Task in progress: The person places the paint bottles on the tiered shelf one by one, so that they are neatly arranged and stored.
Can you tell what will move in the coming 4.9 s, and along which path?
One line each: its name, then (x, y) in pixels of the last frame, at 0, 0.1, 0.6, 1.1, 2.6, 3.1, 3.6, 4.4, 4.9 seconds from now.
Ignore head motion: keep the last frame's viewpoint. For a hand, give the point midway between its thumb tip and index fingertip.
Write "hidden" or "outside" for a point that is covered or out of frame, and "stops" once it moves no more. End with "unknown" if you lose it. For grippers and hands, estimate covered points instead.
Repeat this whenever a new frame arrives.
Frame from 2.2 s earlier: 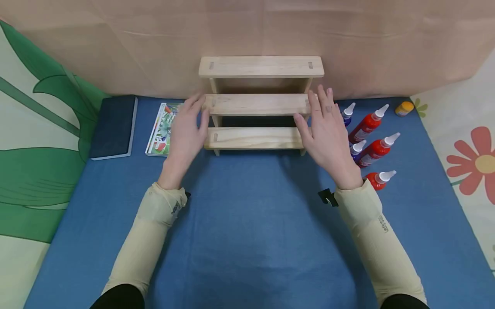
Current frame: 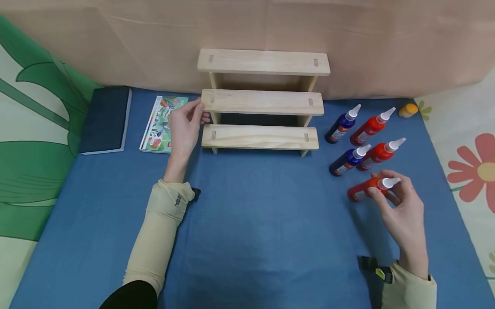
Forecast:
orange-red paint bottle: (369, 189) (369, 189) (369, 188) (368, 188) (332, 160) (331, 152) (324, 134) (323, 100) (321, 88)
right hand: (371, 177) (369, 178) (367, 180) (366, 182) (332, 152) (331, 143) (324, 122) (325, 82) (322, 71)

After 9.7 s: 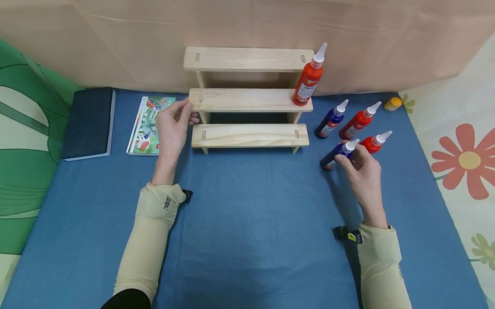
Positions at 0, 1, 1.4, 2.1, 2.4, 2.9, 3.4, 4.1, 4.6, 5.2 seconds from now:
blue paint bottle: (337, 156) (331, 149) (329, 146) (316, 140) (309, 135) (299, 126) (289, 116) (270, 97) (261, 86) (257, 85)
right hand: (337, 147) (331, 139) (330, 136) (316, 128) (310, 124) (300, 115) (288, 103) (266, 83) (255, 72) (252, 70)

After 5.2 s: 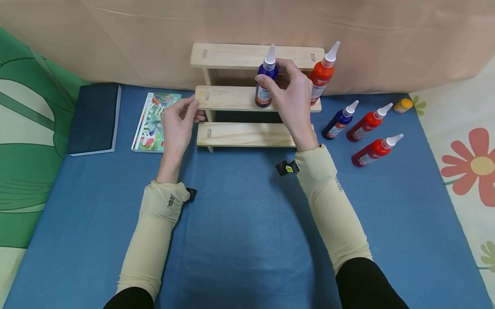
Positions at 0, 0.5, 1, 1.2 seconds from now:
right hand: (261, 68) (261, 69) (265, 68) (275, 73)

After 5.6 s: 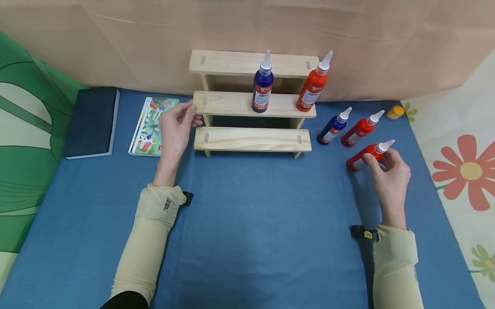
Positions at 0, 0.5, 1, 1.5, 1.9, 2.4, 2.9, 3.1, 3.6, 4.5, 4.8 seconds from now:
red paint bottle: (366, 157) (367, 157) (366, 158) (359, 155) (351, 152) (341, 152) (334, 152) (330, 153) (318, 151) (286, 140) (276, 134)
right hand: (369, 147) (370, 147) (369, 147) (362, 144) (352, 140) (342, 141) (333, 142) (329, 142) (318, 141) (286, 130) (276, 124)

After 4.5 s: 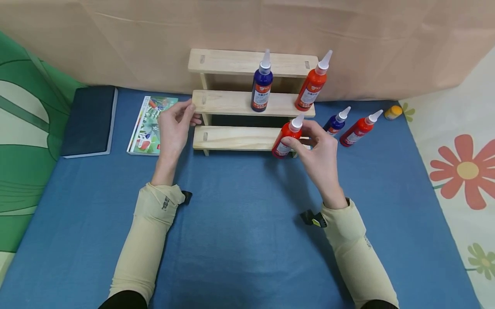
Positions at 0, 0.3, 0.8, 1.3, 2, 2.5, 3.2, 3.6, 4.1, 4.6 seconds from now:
red paint bottle: (286, 139) (277, 133) (263, 126) (248, 120) (229, 101) (218, 92) (208, 86) (204, 85) stops
right hand: (286, 129) (276, 123) (260, 114) (243, 108) (222, 89) (211, 80) (199, 73) (195, 72) (196, 71) (205, 80)

